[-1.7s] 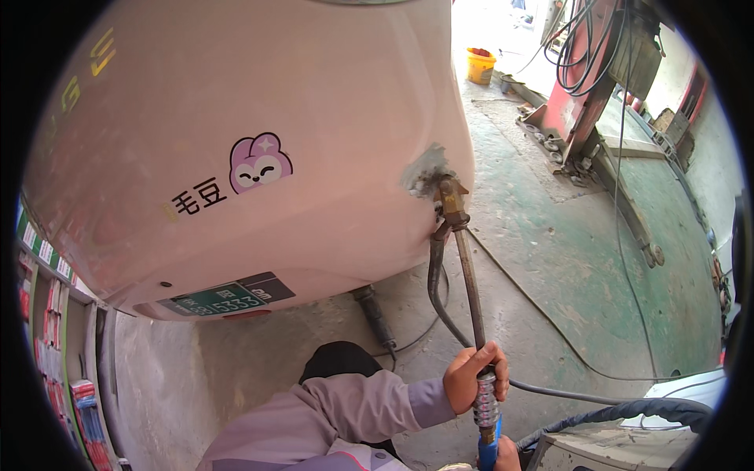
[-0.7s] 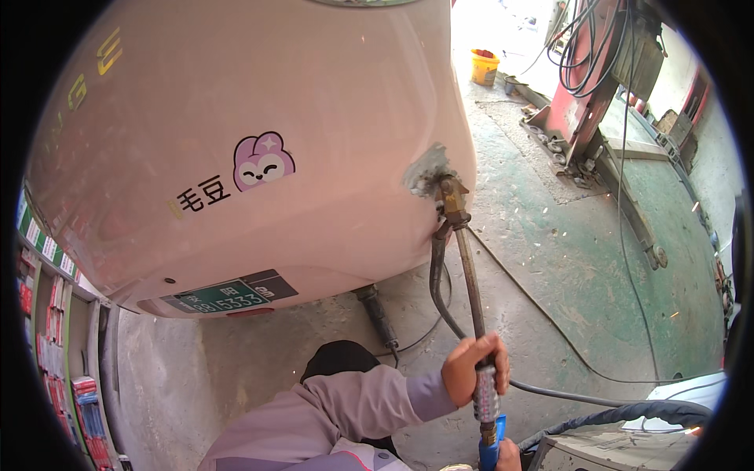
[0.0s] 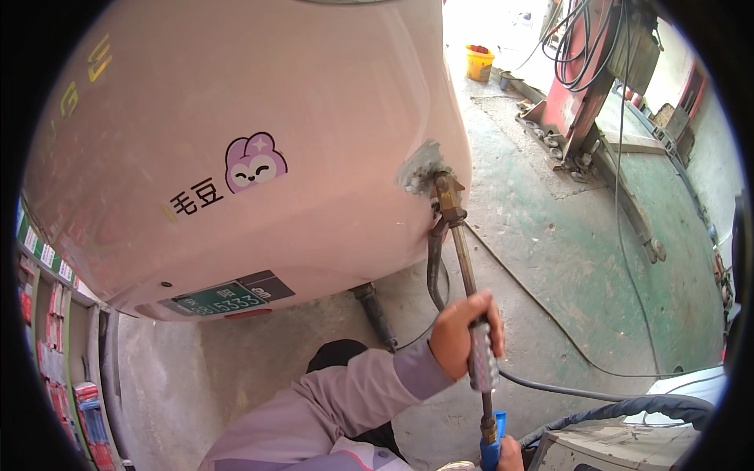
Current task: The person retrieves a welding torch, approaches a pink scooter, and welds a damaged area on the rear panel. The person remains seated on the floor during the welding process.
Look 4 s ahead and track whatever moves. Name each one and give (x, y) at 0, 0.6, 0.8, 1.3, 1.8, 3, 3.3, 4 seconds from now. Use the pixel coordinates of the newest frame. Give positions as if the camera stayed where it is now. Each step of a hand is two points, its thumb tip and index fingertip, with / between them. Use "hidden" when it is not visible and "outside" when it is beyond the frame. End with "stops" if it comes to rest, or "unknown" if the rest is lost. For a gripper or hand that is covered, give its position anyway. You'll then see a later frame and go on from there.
left hand: (489, 302)/(493, 337) (451, 261)/(472, 310) (463, 260)/(477, 317) (464, 274)/(481, 311) (464, 270)/(479, 309) (457, 266)/(471, 315) (456, 271)/(475, 318) (460, 285)/(478, 321)

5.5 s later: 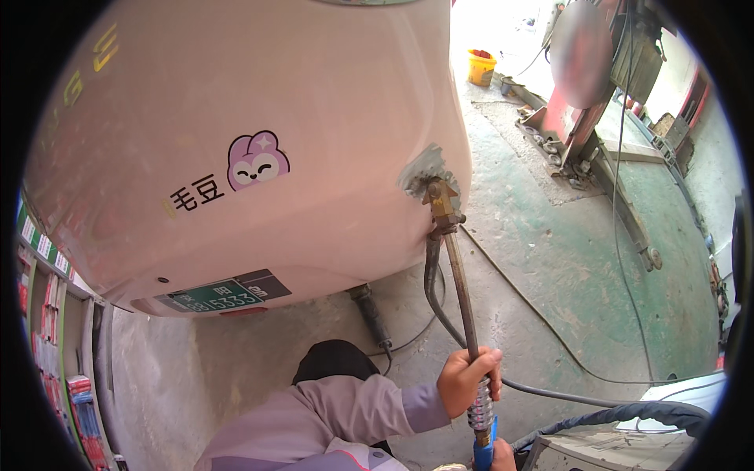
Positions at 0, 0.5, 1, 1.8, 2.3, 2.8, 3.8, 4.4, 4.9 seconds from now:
left hand: (498, 346)/(495, 375) (440, 247)/(454, 311) (463, 266)/(478, 302) (457, 264)/(474, 300) (488, 299)/(487, 334) (464, 283)/(484, 315) (462, 254)/(474, 293) (477, 275)/(486, 314) (450, 279)/(479, 314)

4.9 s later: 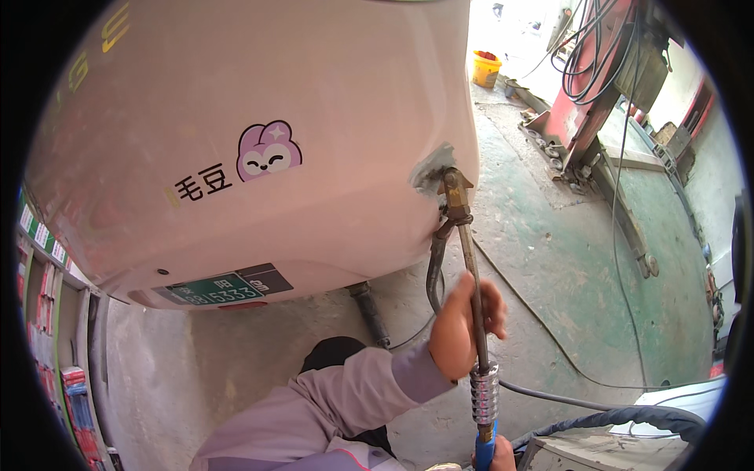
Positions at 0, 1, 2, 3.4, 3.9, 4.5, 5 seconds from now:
slide-hammer welding puller with blue handle: (478, 318) (499, 324) (493, 313) (476, 320) (441, 326) (450, 326) (449, 327)
welder ground clamp with black cable: (441, 237) (441, 237) (431, 237) (407, 227) stops
left hand: (455, 279)/(483, 314) (504, 312)/(522, 326) (437, 252)/(441, 266) (404, 248)/(418, 276) (394, 237)/(410, 270) stops
right hand: (487, 443)/(483, 448) (475, 456)/(471, 454) stops

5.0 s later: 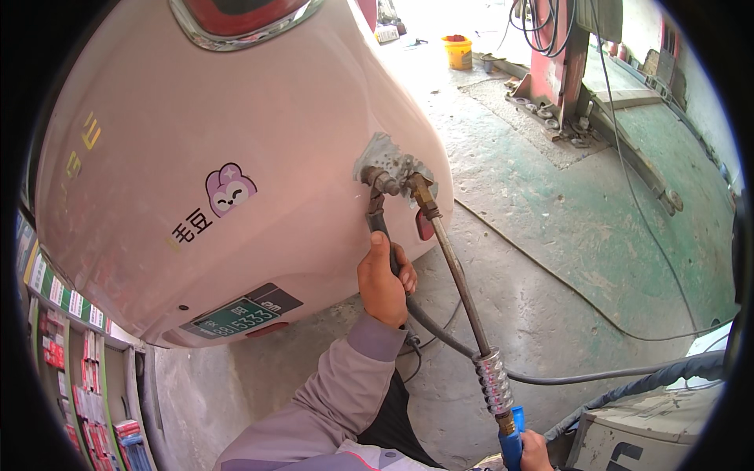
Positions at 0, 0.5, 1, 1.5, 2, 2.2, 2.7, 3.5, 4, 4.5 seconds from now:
slide-hammer welding puller with blue handle: (472, 313) (474, 313) (476, 312) (475, 313) (476, 313) (477, 313) (481, 311) (479, 311) (480, 312) (492, 307)
left hand: (370, 233)/(399, 262) (372, 233)/(400, 261) (379, 233)/(402, 263) (379, 234)/(402, 263) (386, 235)/(401, 245) (391, 241)/(385, 235) (381, 229)/(412, 247) (379, 226)/(404, 260) (380, 228)/(407, 258) (389, 224)/(416, 243)

